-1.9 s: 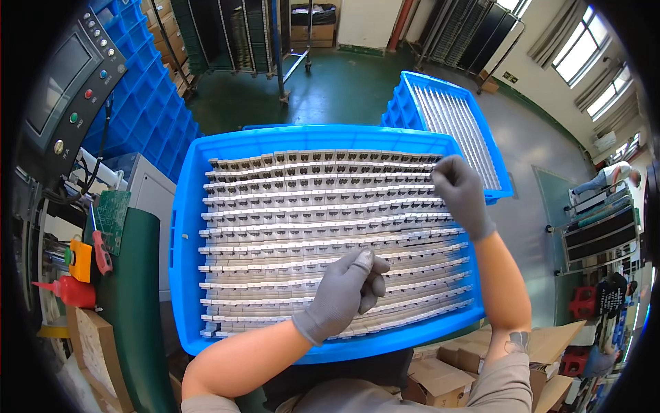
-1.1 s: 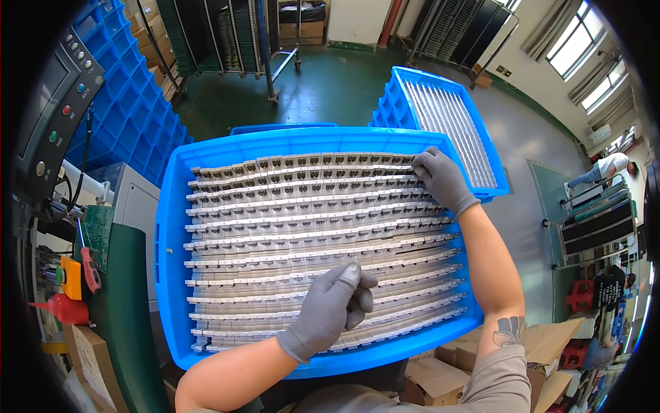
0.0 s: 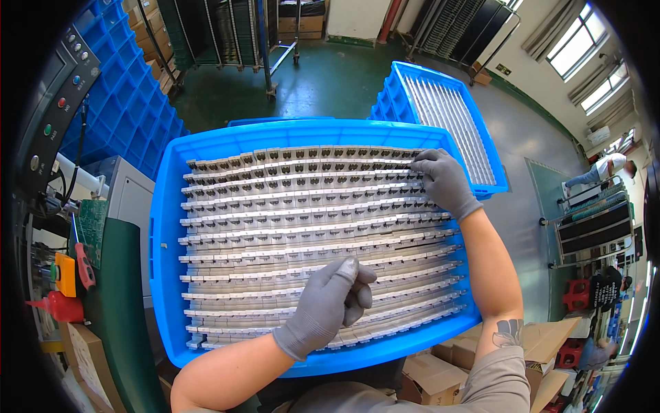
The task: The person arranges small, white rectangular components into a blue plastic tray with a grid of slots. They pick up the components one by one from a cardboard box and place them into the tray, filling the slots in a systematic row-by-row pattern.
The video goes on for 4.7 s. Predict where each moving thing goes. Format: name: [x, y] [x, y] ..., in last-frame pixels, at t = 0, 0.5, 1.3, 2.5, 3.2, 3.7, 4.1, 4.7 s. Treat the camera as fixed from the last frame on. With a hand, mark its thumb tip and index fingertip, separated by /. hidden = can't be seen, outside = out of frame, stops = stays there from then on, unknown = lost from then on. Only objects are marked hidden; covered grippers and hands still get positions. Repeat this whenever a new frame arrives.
left hand: [347, 259]/[369, 278] [328, 243]/[367, 266] [341, 243]/[359, 276] [346, 243]/[362, 268] [343, 240]/[358, 261] [338, 233]/[358, 258] [355, 246]/[362, 259] [370, 257]/[377, 270]
right hand: [425, 173]/[415, 168] [356, 305]/[354, 291] [356, 272]/[359, 262] [409, 164]/[409, 162] [417, 168]/[408, 162] [354, 262]/[348, 247] [377, 234]/[380, 229] [356, 181]/[358, 179]

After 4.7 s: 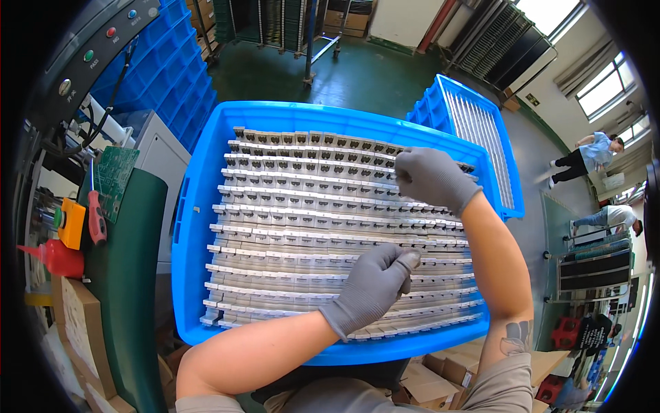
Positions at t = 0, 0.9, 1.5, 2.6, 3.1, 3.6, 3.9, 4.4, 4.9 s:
small white plastic part: hidden hidden hidden hidden [412, 247] [430, 210] [463, 177] [437, 168] hidden
left hand: [415, 253]/[415, 267] [425, 259]/[426, 280] [425, 261]/[423, 284] [379, 231]/[403, 251] [374, 228]/[405, 259] [375, 231]/[404, 263] [379, 233]/[407, 265] [381, 235]/[407, 267] [375, 227]/[406, 259]
right hand: [403, 181]/[406, 179] [423, 171]/[424, 171] [420, 175]/[421, 175] [383, 293]/[388, 278] [419, 255]/[419, 246] [438, 223]/[440, 212] [467, 178]/[468, 174] [441, 170]/[443, 170] [449, 176]/[442, 170]

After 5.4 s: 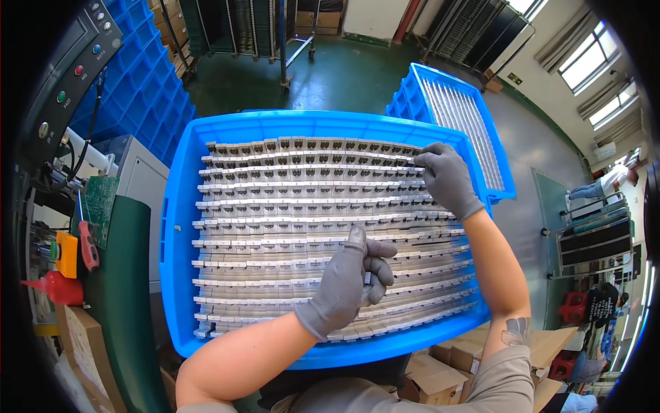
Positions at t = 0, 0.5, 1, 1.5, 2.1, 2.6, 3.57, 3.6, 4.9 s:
left hand: [351, 226]/[389, 255] [354, 227]/[391, 255] [354, 226]/[391, 256] [354, 227]/[390, 256] [373, 238]/[389, 262] [379, 243]/[394, 264] [379, 245]/[395, 264] [379, 244]/[395, 264] [360, 226]/[392, 249]
right hand: [427, 168]/[417, 162] [431, 172]/[417, 162] [429, 174]/[416, 164] [379, 281]/[380, 272] [398, 246]/[400, 241] [411, 157]/[410, 155] [423, 167]/[412, 160] [422, 168]/[411, 161] [371, 297]/[372, 288]

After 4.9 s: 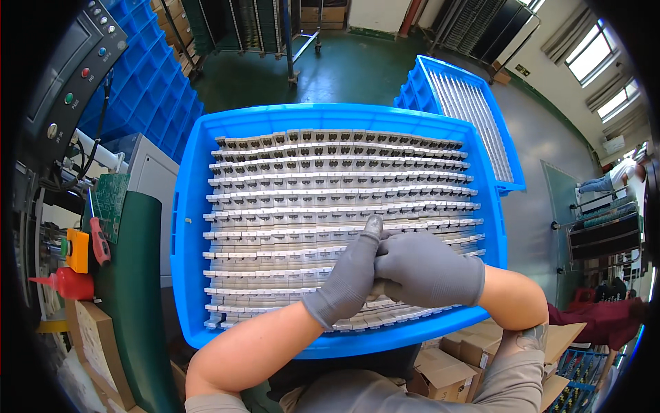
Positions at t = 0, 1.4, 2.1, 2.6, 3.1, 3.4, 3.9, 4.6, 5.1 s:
left hand: [368, 217]/[401, 240] [389, 233]/[404, 251] [380, 224]/[404, 249] [355, 208]/[399, 231] [362, 214]/[398, 231] [350, 207]/[387, 219] [349, 215]/[385, 221] [405, 245]/[417, 252] [397, 233]/[418, 252]
right hand: [380, 287]/[381, 278] [387, 161]/[388, 157] [393, 161]/[382, 155] [383, 245]/[378, 233] [375, 289]/[379, 276] [377, 290]/[368, 267] [376, 273]/[369, 262] [378, 159]/[379, 156] [376, 160]/[375, 156]

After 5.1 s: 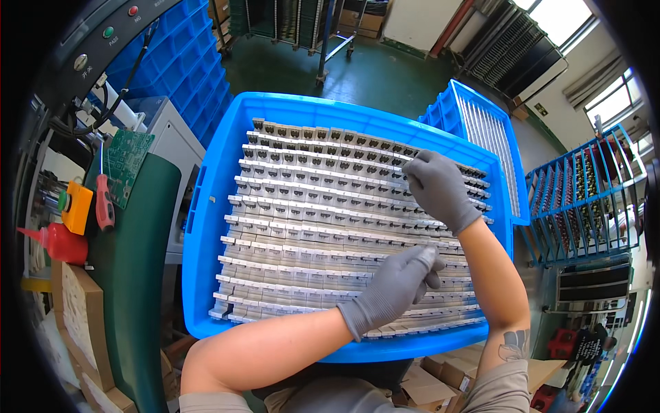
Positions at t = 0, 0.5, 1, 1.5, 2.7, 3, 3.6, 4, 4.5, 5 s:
left hand: [427, 247]/[440, 268] [393, 220]/[424, 234] [425, 243]/[437, 256] [447, 287]/[443, 289] [454, 281]/[446, 279] [421, 284]/[412, 281] [95, 371]/[83, 362] [100, 371]/[91, 361] [98, 369]/[93, 368] [112, 380]/[93, 361]
right hand: [410, 174]/[409, 170] [411, 292]/[405, 273] [428, 227]/[437, 220] [396, 171]/[398, 169] [458, 242]/[453, 236] [448, 244]/[444, 242] [443, 259]/[438, 258] stops

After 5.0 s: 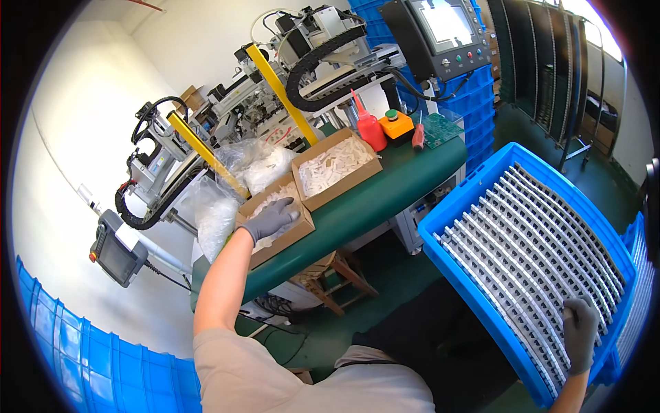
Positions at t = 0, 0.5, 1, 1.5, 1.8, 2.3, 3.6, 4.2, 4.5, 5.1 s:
handful of small white plastic parts: hidden hidden hidden [266, 202] [262, 202] [249, 213] [550, 297] [538, 302] [539, 303] hidden
left hand: [294, 215]/[289, 199] [298, 216]/[292, 198] [287, 206]/[284, 202] [269, 196]/[268, 196] [260, 189]/[263, 191] [231, 196]/[238, 198] [562, 263]/[563, 301] [556, 269]/[557, 300] [556, 273]/[556, 296] [565, 257]/[555, 284]
right hand: [570, 310]/[569, 308] [569, 312]/[567, 309] [566, 319]/[564, 314] [564, 319]/[562, 314] [564, 318]/[563, 315] [563, 319]/[562, 314] [560, 295]/[565, 281] [549, 290]/[558, 285] [554, 286]/[565, 281] [574, 234]/[575, 232]

